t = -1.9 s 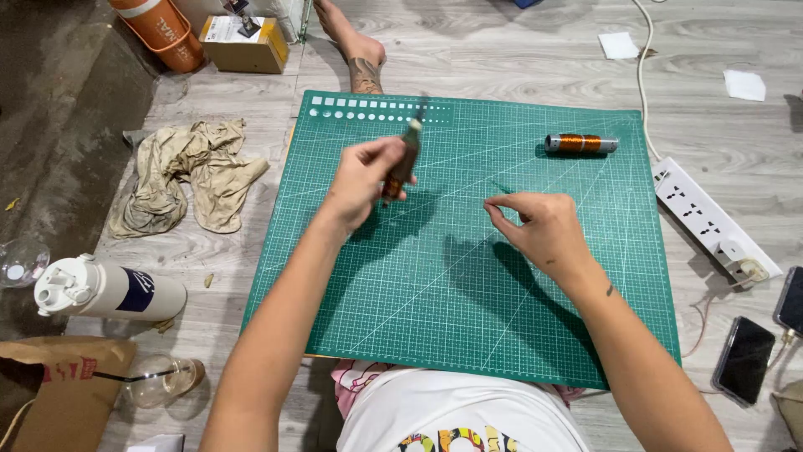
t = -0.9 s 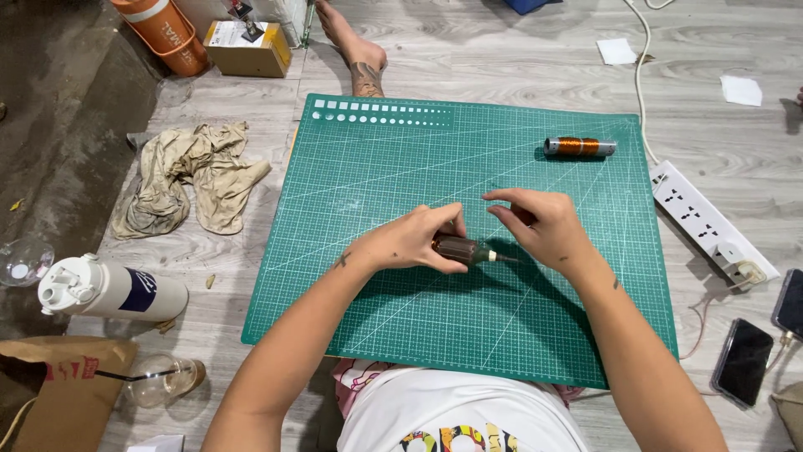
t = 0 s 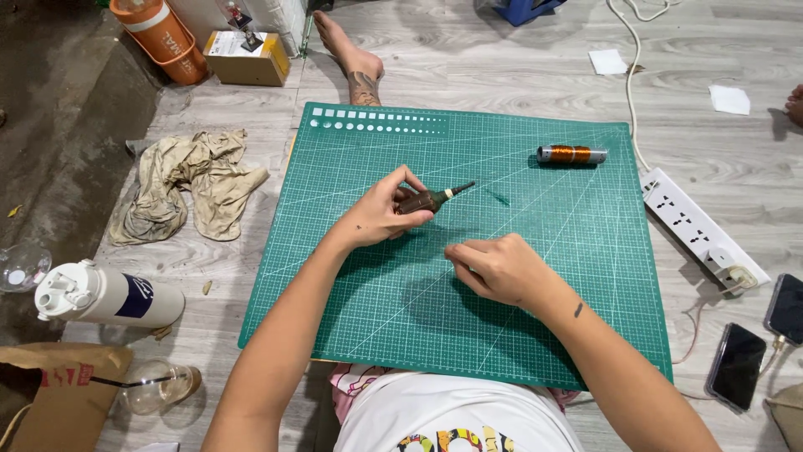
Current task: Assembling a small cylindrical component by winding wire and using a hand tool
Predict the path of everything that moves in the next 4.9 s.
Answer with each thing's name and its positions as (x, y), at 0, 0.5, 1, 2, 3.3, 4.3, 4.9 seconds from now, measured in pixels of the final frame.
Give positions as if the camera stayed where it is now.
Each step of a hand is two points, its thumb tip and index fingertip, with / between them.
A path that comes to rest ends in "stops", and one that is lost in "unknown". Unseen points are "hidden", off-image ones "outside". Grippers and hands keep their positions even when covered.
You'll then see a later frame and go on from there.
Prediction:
dark brown spindle-shaped tool with copper winding: (424, 202) (434, 211) (446, 214) (440, 227) (440, 229) (461, 241) (438, 245)
left hand: (430, 219)/(425, 193) (436, 228)/(433, 200) (445, 231)/(445, 205) (445, 244)/(443, 216) (443, 248)/(437, 215) (460, 264)/(445, 226) (438, 266)/(438, 235)
right hand: (454, 259)/(453, 261) (451, 269)/(456, 270) (459, 243)/(451, 213) (463, 254)/(466, 263) (441, 267)/(438, 279) (468, 252)/(459, 265) (461, 251)/(463, 262)

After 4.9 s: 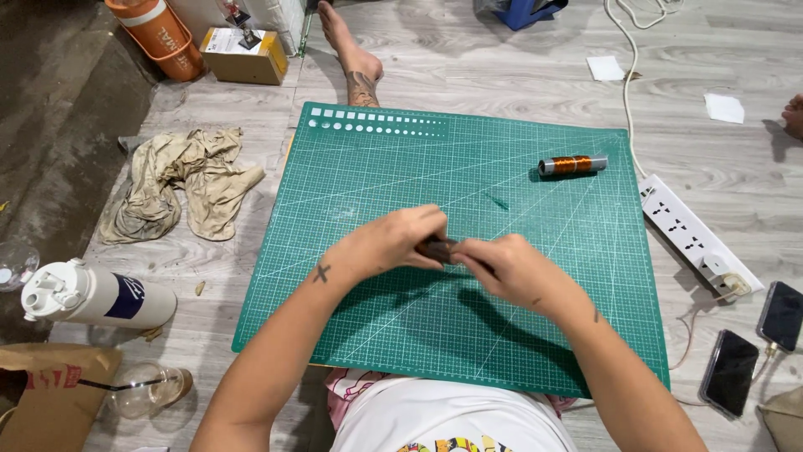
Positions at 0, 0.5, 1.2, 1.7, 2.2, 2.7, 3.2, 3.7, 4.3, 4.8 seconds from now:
dark brown spindle-shaped tool with copper winding: (438, 250) (448, 257) (426, 219) (465, 270) (453, 241) (431, 221) (435, 240) (458, 268) (438, 222) (452, 254)
left hand: (437, 270)/(438, 239) (447, 283)/(448, 243) (430, 239)/(430, 207) (458, 292)/(462, 253) (456, 267)/(452, 224) (435, 242)/(431, 207) (441, 264)/(439, 229) (458, 297)/(460, 253) (444, 244)/(442, 208) (452, 278)/(451, 244)
right hand: (461, 256)/(463, 267) (468, 241)/(467, 248) (443, 268)/(455, 285) (482, 242)/(480, 262) (467, 248)/(465, 264) (449, 266)/(442, 268) (456, 254)/(454, 262) (473, 234)/(463, 242) (449, 253)/(448, 263) (473, 236)/(470, 250)

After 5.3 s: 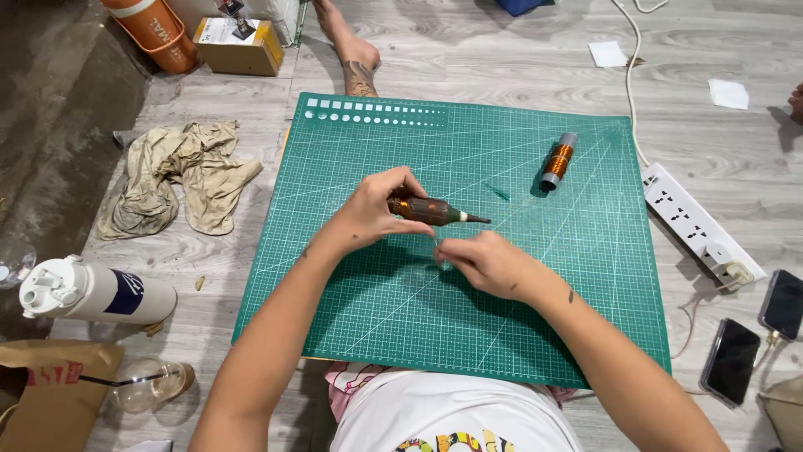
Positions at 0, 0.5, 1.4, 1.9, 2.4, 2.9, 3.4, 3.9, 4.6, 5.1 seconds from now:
dark brown spindle-shaped tool with copper winding: (429, 211) (469, 263) (434, 227) (454, 249) (447, 227) (437, 216) (459, 249) (429, 212) (427, 205) (443, 221)
grey tube spool of copper wire: (558, 162) (558, 162) (558, 162) (558, 162) (558, 162) (548, 187) (567, 205) stops
left hand: (430, 233)/(422, 197) (467, 288)/(467, 250) (437, 253)/(434, 215) (459, 276)/(455, 238) (446, 245)/(440, 213) (435, 233)/(431, 206) (453, 266)/(457, 235) (426, 230)/(426, 200) (424, 222)/(422, 192) (433, 239)/(435, 206)
right hand: (442, 256)/(450, 263) (482, 217)/(473, 224) (453, 258)/(453, 264) (471, 226)/(470, 237) (463, 244)/(466, 252) (457, 241)/(455, 247) (474, 212)/(469, 217) (446, 249)/(443, 256) (438, 253)/(439, 265) (450, 245)/(447, 260)

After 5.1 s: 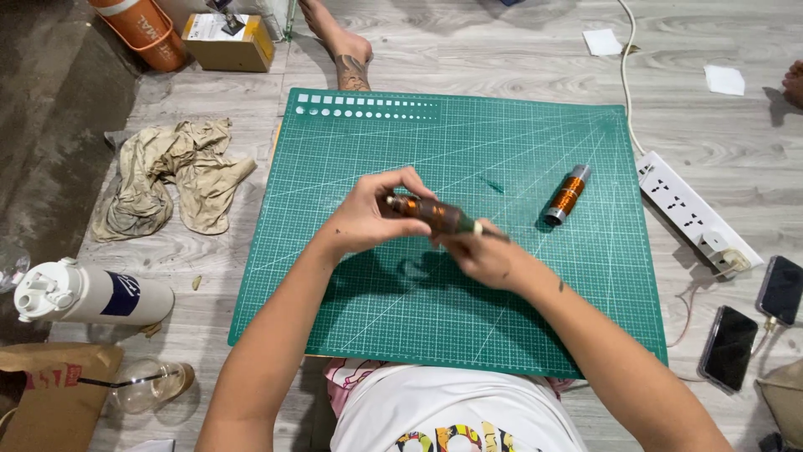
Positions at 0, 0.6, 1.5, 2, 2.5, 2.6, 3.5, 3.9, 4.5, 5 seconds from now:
dark brown spindle-shaped tool with copper winding: (438, 215) (437, 225) (446, 215) (446, 228) (429, 191) (425, 197) (436, 229) (438, 196) (448, 239) (473, 220)
left hand: (428, 233)/(429, 200) (433, 238)/(438, 213) (437, 222)/(444, 198) (444, 237)/(446, 214) (427, 201)/(425, 173) (428, 211)/(422, 184) (434, 242)/(442, 216) (431, 208)/(431, 178) (444, 258)/(458, 234) (465, 227)/(470, 176)
right hand: (446, 239)/(444, 254) (470, 211)/(458, 219) (473, 216)/(459, 211) (480, 201)/(472, 212) (434, 241)/(438, 251) (448, 232)/(444, 250) (474, 209)/(464, 220) (436, 246)/(427, 251) (471, 231)/(457, 223) (489, 226)/(476, 227)

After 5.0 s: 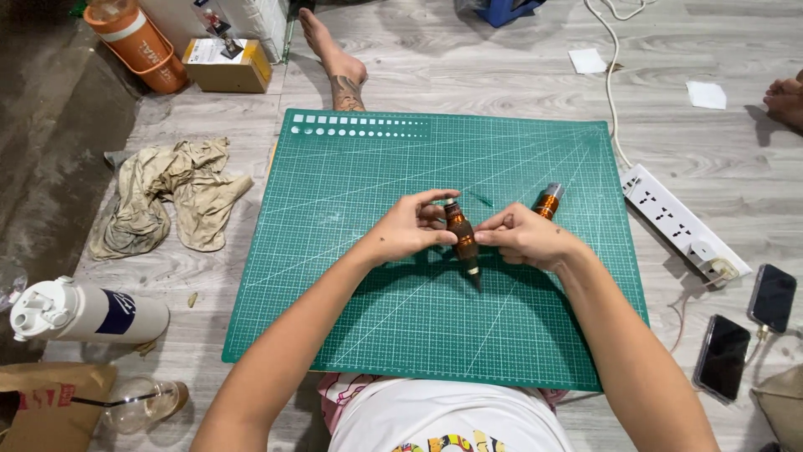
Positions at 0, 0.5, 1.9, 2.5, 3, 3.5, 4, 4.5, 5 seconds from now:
dark brown spindle-shaped tool with copper winding: (462, 235) (457, 198) (431, 182) (401, 168) (311, 137) (234, 138) (253, 121) (357, 143) (341, 139)
grey tube spool of copper wire: (546, 207) (546, 207) (546, 207) (546, 207) (546, 207) (546, 207) (546, 207) (541, 229) (558, 243)
left hand: (453, 242)/(457, 192) (445, 195)/(461, 190) (421, 189)/(440, 189) (396, 165)/(406, 165) (292, 131)/(315, 126) (213, 133)/(236, 128) (235, 121)/(260, 109) (346, 141)/(368, 133) (326, 134)/(348, 128)
right hand: (477, 240)/(465, 241) (465, 208)/(458, 198) (471, 212)/(454, 213) (448, 243)/(440, 247) (450, 248)/(452, 257) (466, 251)/(463, 256) (446, 219)/(454, 201) (367, 206)/(366, 186) (392, 232)/(374, 232)

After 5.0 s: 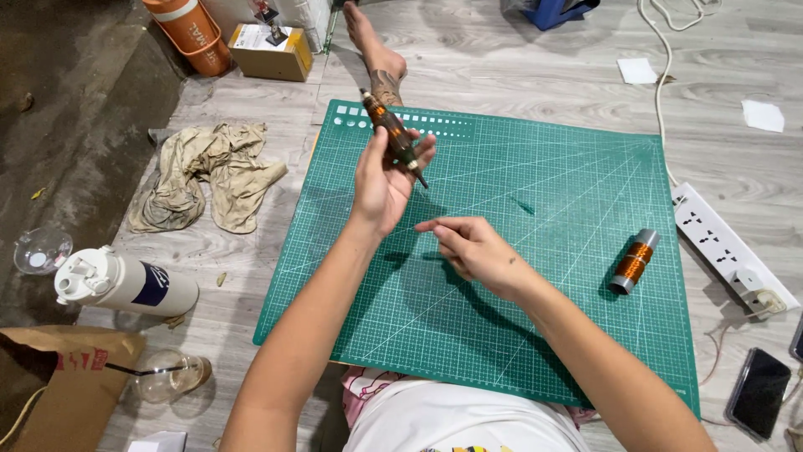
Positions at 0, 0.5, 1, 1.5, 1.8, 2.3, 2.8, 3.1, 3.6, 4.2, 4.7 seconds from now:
dark brown spindle-shaped tool with copper winding: (393, 133) (348, 130) (327, 129) (349, 118) (397, 126) (315, 128) (347, 151) (340, 151) (416, 164) (427, 169) (381, 174)
grey tube spool of copper wire: (634, 261) (608, 246) stops
left hand: (379, 127)/(400, 123) (333, 122)/(351, 115) (311, 121)/(333, 117) (336, 116)/(360, 110) (379, 120)/(411, 115) (297, 123)/(323, 112) (328, 145)/(353, 138) (325, 146)/(348, 137) (404, 156)/(429, 148) (412, 162)/(439, 152) (369, 168)/(388, 160)
right hand: (438, 232)/(418, 230) (529, 303)/(507, 318) (628, 433)/(616, 447) (600, 381)/(583, 330) (471, 271)/(480, 193) (528, 333)/(512, 347) (642, 450)/outside (695, 442)/(699, 450) (579, 376)/(537, 329) (504, 279)/(483, 276) (554, 351)/(530, 349)

